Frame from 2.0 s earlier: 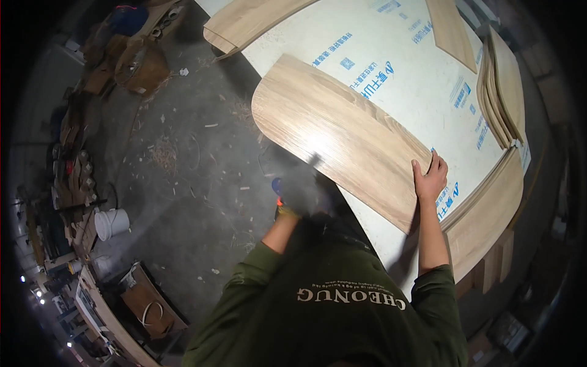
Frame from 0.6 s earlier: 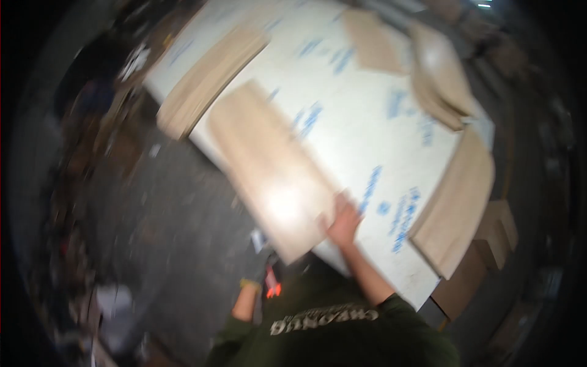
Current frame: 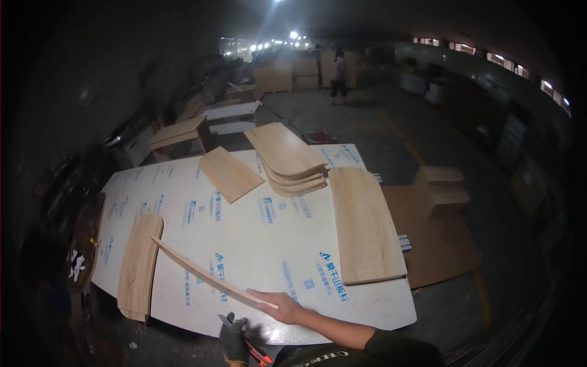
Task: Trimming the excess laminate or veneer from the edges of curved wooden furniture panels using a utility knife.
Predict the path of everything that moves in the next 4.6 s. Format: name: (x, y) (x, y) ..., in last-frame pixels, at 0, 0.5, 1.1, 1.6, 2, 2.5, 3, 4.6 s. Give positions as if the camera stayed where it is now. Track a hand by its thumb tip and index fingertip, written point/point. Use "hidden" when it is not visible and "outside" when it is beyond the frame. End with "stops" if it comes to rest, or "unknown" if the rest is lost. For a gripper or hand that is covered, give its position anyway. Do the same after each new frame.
wooden panel with rounded corner: (209, 278) (232, 272) (339, 253) (370, 244) (366, 234) (367, 225) (367, 225) hidden
orange and black utility knife: (246, 343) (254, 340) (281, 310) (317, 317) (320, 308) (324, 297) (340, 287) outside
left hand: (240, 324)/(236, 317) (255, 328)/(260, 331) (302, 301)/(297, 285) (332, 310)/(321, 291) (333, 304)/(323, 281) (342, 289)/(333, 273) (351, 271)/(348, 279) outside
right hand: (258, 309)/(248, 290) (267, 264)/(273, 265) (369, 286)/(372, 286) (382, 300)/(397, 284) (386, 282)/(401, 265) (386, 268)/(394, 252) (396, 260)/(392, 253) (175, 310)/(174, 307)

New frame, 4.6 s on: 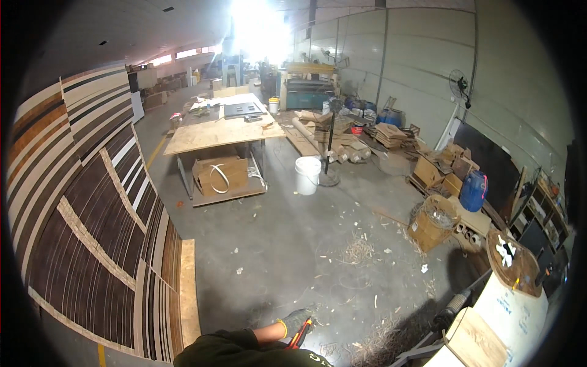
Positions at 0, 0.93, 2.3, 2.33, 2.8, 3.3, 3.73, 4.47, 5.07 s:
wooden panel with rounded corner: (477, 341) (477, 341) hidden hidden hidden outside outside outside outside
orange and black utility knife: (301, 334) (264, 328) (300, 331) (297, 329) (265, 318) (266, 329) (282, 356) outside hidden
left hand: (316, 308)/(316, 317) (297, 330)/(302, 329) (309, 326)/(312, 326) (308, 324)/(311, 325) (285, 308)/(280, 318) (284, 323)/(283, 330) (303, 356)/(303, 360) outside outside
right hand: outside/(430, 365) (426, 366)/(425, 366) (409, 344)/(414, 348) (401, 344)/(408, 348) (340, 356)/(358, 356) outside outside outside outside

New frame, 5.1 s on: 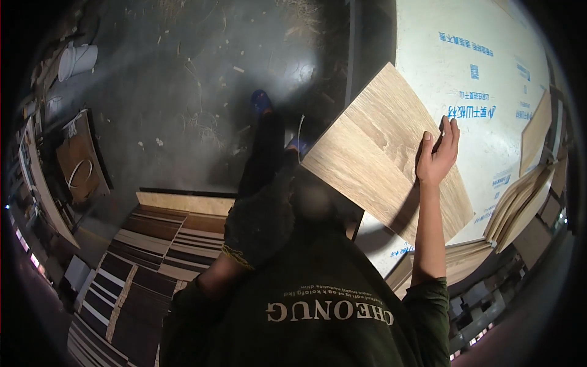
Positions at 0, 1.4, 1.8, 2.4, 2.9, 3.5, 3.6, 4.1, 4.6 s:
wooden panel with rounded corner: (390, 156) (386, 154) (421, 180) (530, 312) (410, 149) (428, 169) (425, 173) (427, 187) (401, 183)
orange and black utility knife: hidden hidden (276, 138) (314, 128) (281, 141) (266, 162) (251, 155) (251, 170) (273, 185)
left hand: (286, 203)/(290, 168) (281, 167)/(279, 159) (296, 135)/(295, 112) (335, 120)/(338, 95) (307, 147)/(297, 135) (286, 153)/(276, 143) (269, 146)/(261, 145) (268, 164)/(262, 159) (277, 189)/(280, 162)
right hand: (427, 132)/(446, 119) (427, 133)/(445, 120) (354, 186)/(404, 147) (495, 317)/(504, 305) (420, 196)/(431, 183) (321, 131)/(348, 97) (309, 125)/(333, 109) (323, 144)/(334, 122) (423, 153)/(449, 144)

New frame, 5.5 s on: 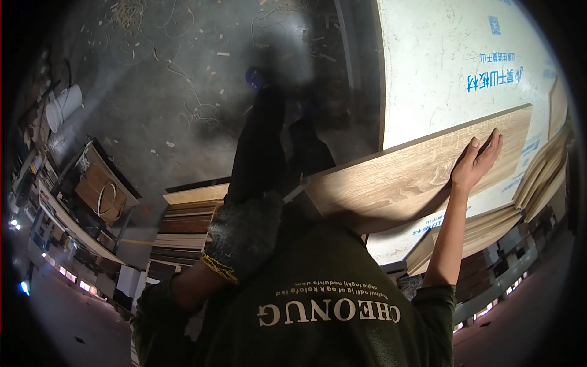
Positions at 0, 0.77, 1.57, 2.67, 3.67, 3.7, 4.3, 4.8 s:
wooden panel with rounded corner: (417, 172) hidden (431, 120) (444, 111) (445, 93) stops
orange and black utility knife: (287, 198) (295, 188) (248, 111) (223, 127) (272, 126) (268, 128) (260, 131) (257, 124)
left hand: (271, 215)/(269, 193) (279, 206)/(276, 189) (269, 111)/(270, 106) (246, 129)/(254, 115) (265, 144)/(255, 117) (263, 144)/(253, 116) (256, 142)/(246, 116) (252, 134)/(244, 107)

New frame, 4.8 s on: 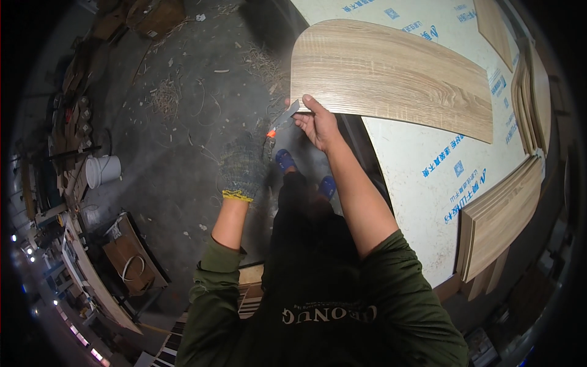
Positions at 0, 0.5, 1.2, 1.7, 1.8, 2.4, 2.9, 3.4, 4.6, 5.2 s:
wooden panel with rounded corner: (390, 76) (390, 76) (392, 77) (392, 81) (394, 95) (390, 108) (391, 106) (385, 116) stops
orange and black utility knife: (272, 133) (273, 112) (273, 81) (274, 72) (276, 106) (270, 133) (284, 103) (284, 159) (290, 116) (303, 100)
left hand: (270, 141)/(263, 122) (270, 120)/(264, 100) (271, 88)/(265, 72) (271, 79)/(267, 66) (271, 111)/(267, 96) (269, 140)/(262, 121) (279, 113)/(277, 95) (282, 166)/(276, 148) (288, 122)/(285, 102) (299, 104)/(295, 89)
right hand: (305, 94)/(294, 95) (304, 97)/(293, 97) (304, 100)/(292, 99) (310, 117)/(297, 116) (319, 147)/(310, 148) (318, 178)/(312, 173) (326, 185)/(321, 178) (315, 204)/(309, 191) (325, 187)/(313, 184) (326, 187)/(314, 183)

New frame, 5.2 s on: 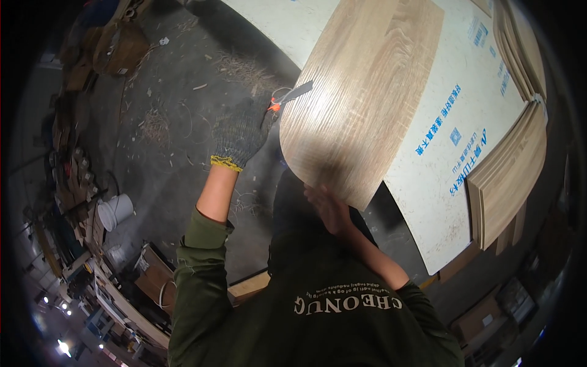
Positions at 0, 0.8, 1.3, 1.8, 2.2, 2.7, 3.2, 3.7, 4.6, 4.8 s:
wooden panel with rounded corner: (363, 96) (362, 97) (358, 104) (360, 106) (358, 106) (357, 107) (387, 124) (361, 115) (336, 109) (337, 109)
orange and black utility knife: (275, 107) (295, 122) (296, 141) (297, 127) (294, 104) (293, 66) (319, 107) (293, 110) (257, 107) (255, 102)
left hand: (272, 113)/(264, 98) (294, 127)/(289, 111) (296, 150)/(286, 135) (298, 135)/(286, 118) (294, 112)/(283, 95) (298, 70)/(284, 56) (321, 115)/(306, 98) (296, 115)/(282, 103) (261, 113)/(245, 101) (258, 107)/(242, 98)
right hand: (322, 186)/(310, 183) (353, 217)/(351, 206) (361, 229)/(359, 220) (361, 228)/(360, 219) (361, 230)/(361, 219) (360, 232)/(359, 222) (431, 257)/(419, 254) (394, 105)/(418, 94) (374, 99)/(397, 81) (375, 99)/(398, 82)

